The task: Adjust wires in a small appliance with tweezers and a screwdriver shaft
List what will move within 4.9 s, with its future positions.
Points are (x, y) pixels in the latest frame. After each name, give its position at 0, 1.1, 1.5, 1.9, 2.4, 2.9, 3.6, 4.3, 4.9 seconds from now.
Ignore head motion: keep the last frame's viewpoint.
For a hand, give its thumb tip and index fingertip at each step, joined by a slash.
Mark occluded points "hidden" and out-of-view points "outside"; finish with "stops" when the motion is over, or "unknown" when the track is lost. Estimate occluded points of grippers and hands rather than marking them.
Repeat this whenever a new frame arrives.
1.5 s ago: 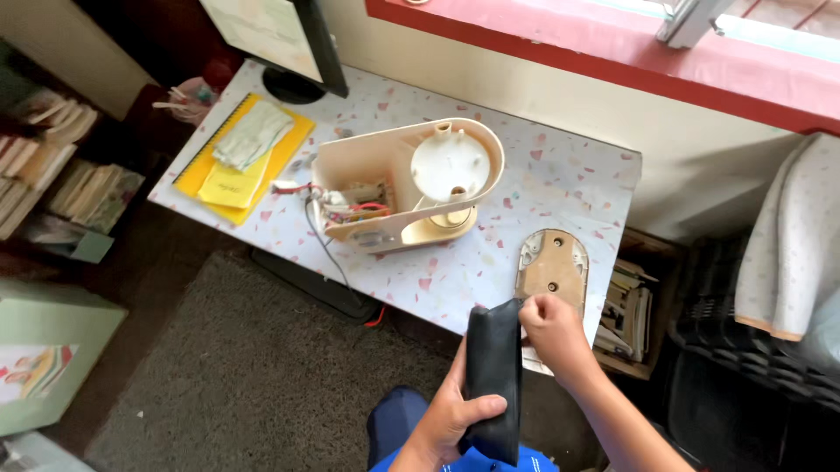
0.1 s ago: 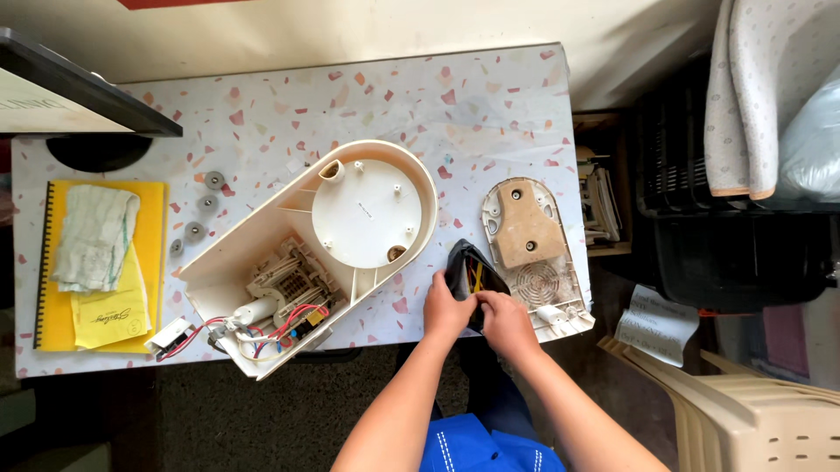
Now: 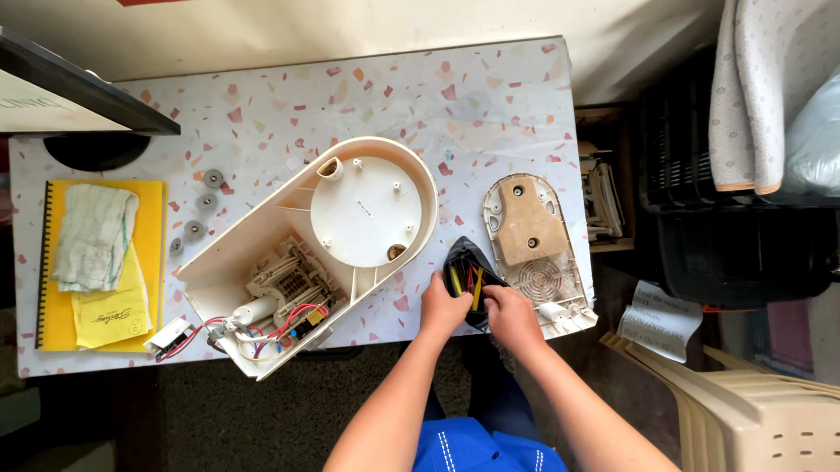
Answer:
metal tweezers: hidden hidden hidden hidden (489, 286) (459, 363) (262, 408) (235, 286) (241, 267)
left hand: (466, 295)/(445, 273) (481, 279)/(454, 265) (468, 279)/(456, 265) (471, 280)/(459, 266) (470, 282)/(451, 264) (451, 366)/(461, 351) (233, 431)/(252, 399) (152, 395)/(165, 379) (172, 380)/(166, 354)
right hand: (486, 299)/(482, 291) (480, 290)/(491, 287) (491, 289)/(487, 287) (480, 293)/(485, 288) (500, 308)/(508, 311) (495, 391)/(495, 385) (270, 427)/(260, 398) (226, 294)/(234, 274) (228, 277)/(231, 267)

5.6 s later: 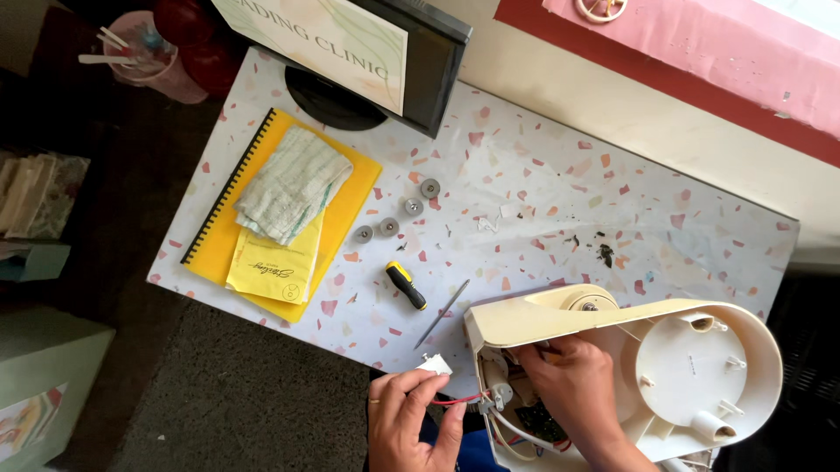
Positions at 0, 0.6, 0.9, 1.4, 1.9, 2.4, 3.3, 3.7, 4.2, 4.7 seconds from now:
metal tweezers: (543, 346) hidden hidden hidden hidden hidden (529, 401) hidden hidden hidden
left hand: (458, 401)/(446, 376) (461, 390)/(453, 374) (467, 394)/(462, 380) (467, 394)/(463, 379) (465, 394)/(466, 380) (464, 391)/(464, 378) (468, 390)/(467, 375) (468, 395)/(468, 376) (466, 395)/(468, 377) (472, 378)/(467, 353)
right hand: (517, 344)/(538, 368) (511, 355)/(525, 374) (511, 354)/(530, 374) (503, 360)/(501, 355) (511, 361)/(504, 352) (502, 356)/(504, 354) (517, 376)/(511, 370) (511, 360)/(510, 365) (512, 360)/(515, 353) (498, 390)/(512, 389)

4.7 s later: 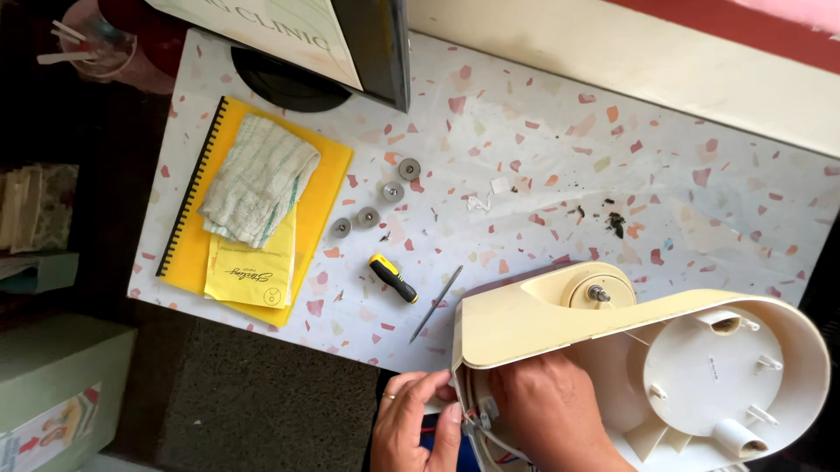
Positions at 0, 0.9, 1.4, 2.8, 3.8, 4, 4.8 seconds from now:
metal tweezers: hidden hidden hidden (480, 424) (498, 454) (517, 444) (585, 408)
metal screwdriver shaft: (437, 303) (437, 303) (437, 303) (437, 303) (449, 296) (418, 281) (414, 410)
cream appliance housing with wiring: (640, 371) (639, 390) (639, 389) (632, 381) stops
left hand: (452, 404)/(446, 373) (442, 383)/(457, 340) (442, 388)/(455, 343) (369, 363)/(368, 364) (439, 334)/(429, 336) (404, 330)/(406, 336) (435, 424)/(457, 402)
right hand: (494, 395)/(509, 394) (503, 367)/(482, 344) (505, 369)/(484, 350) (491, 448)/(483, 422) (499, 462)/(488, 449) (505, 453)/(499, 425) (564, 408)/(563, 400)

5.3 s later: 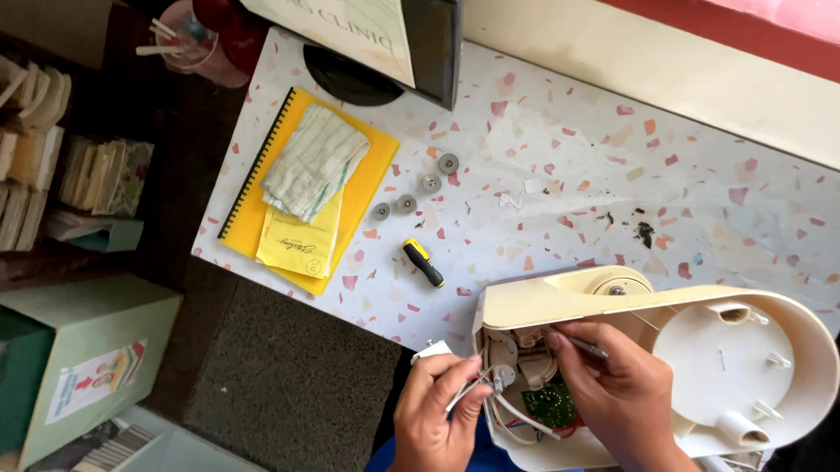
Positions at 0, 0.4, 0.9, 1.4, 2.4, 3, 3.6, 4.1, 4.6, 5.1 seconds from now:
metal tweezers: (581, 345) (555, 345) (554, 343) (547, 346) (553, 351) (553, 344) (557, 341) (551, 339) (542, 331) (542, 333)
metal screwdriver shaft: (465, 391) (466, 376) (465, 369) (467, 362) (463, 365) (468, 363) (471, 367) (468, 370) (472, 366) (482, 359)
cream appliance housing with wiring: (654, 374) (648, 369) (649, 365) (650, 369) (645, 359) (648, 370) stops
left hand: (484, 388)/(476, 360) (486, 379)/(474, 354) (478, 371)/(474, 350) (478, 367)/(474, 345) (473, 365)/(476, 347) (474, 362)/(479, 347) (477, 363)/(480, 346) (476, 365)/(480, 348) (476, 362)/(480, 344) (478, 356)/(484, 338)
right hand: (557, 340)/(559, 335) (547, 343)/(531, 329) (547, 343)/(533, 330) (549, 348)/(527, 336) (553, 346)/(534, 332) (536, 341)/(538, 339) (542, 341)/(532, 332) (540, 340)/(531, 330) (527, 331)/(526, 328) (524, 332)/(521, 325)

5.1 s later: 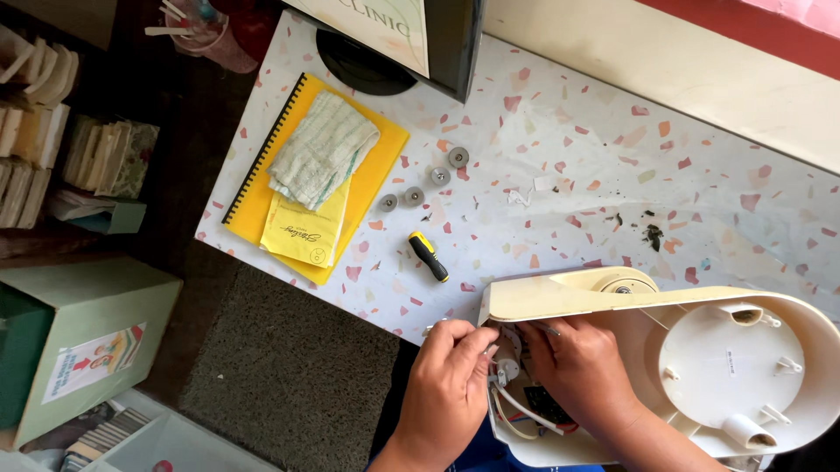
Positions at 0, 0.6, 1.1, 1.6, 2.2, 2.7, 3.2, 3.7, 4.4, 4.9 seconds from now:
metal tweezers: (549, 329) (545, 331) (544, 333) (541, 334) (535, 332) (532, 331) (529, 330) (538, 329) (597, 382) (649, 471)
metal screwdriver shaft: (491, 350) (488, 322) (489, 319) (491, 316) hidden hidden hidden (494, 352) (423, 334) (436, 272)
cream appliance housing with wiring: (654, 370) (665, 375) (670, 377) (664, 377) (664, 375) (663, 376) (666, 378) (665, 380) (666, 387) (666, 387)
left hand: (485, 349)/(492, 330) (501, 334)/(509, 334) (505, 348)/(498, 344) (491, 345)/(478, 355) (474, 346)/(476, 352) (478, 349)/(479, 352) (492, 351)/(476, 365) (481, 365)/(491, 347) (403, 348)/(405, 323) (407, 314)/(402, 306)
right hand: (530, 327)/(528, 320) (525, 327)/(531, 330) (526, 331)/(533, 332) (531, 334)/(522, 326) (526, 333)/(520, 324) (523, 332)/(524, 332) (526, 334)/(521, 327) (530, 331)/(520, 319) (583, 383)/(577, 368) (626, 460)/(627, 442)

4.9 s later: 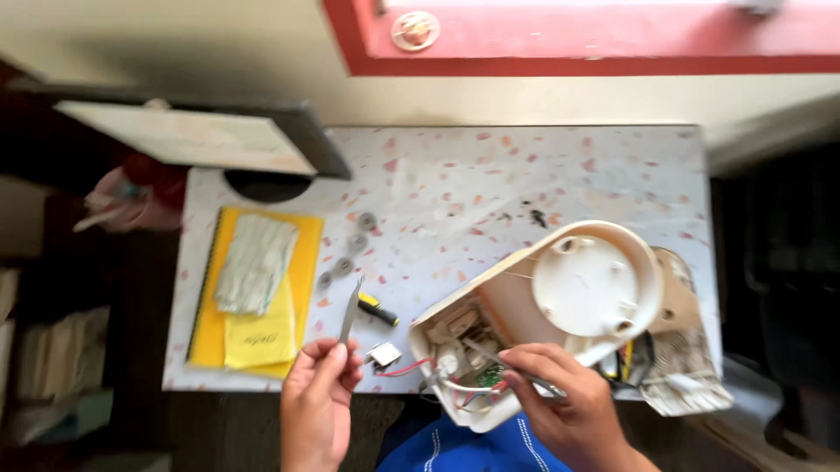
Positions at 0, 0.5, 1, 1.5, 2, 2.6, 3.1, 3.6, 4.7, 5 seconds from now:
metal tweezers: (522, 372) (566, 385) (416, 343) (448, 378) (441, 373) (447, 376) (415, 367) (445, 337) (511, 322) (509, 334)
metal screwdriver shaft: (352, 309) (468, 348) (705, 401) (694, 382) (647, 360) (441, 343) (374, 327) (424, 323) (418, 374) (418, 368)
left hand: (341, 350)/(335, 346) (437, 344)/(437, 337) (406, 356)/(408, 346) (406, 349)/(418, 348) (401, 338)/(409, 314) (428, 389)/(460, 347) (381, 334)/(410, 352) (419, 325)/(444, 338) (413, 363)/(415, 351) (415, 355)/(414, 343)
right hand: (507, 373)/(501, 359) (557, 384)/(555, 370) (724, 403)/(701, 394) (712, 372)/(691, 370) (679, 341)/(658, 342) (435, 385)/(426, 375) (456, 348)/(437, 331) (450, 352)/(445, 338) (516, 342)/(501, 321) (512, 349)/(502, 340)

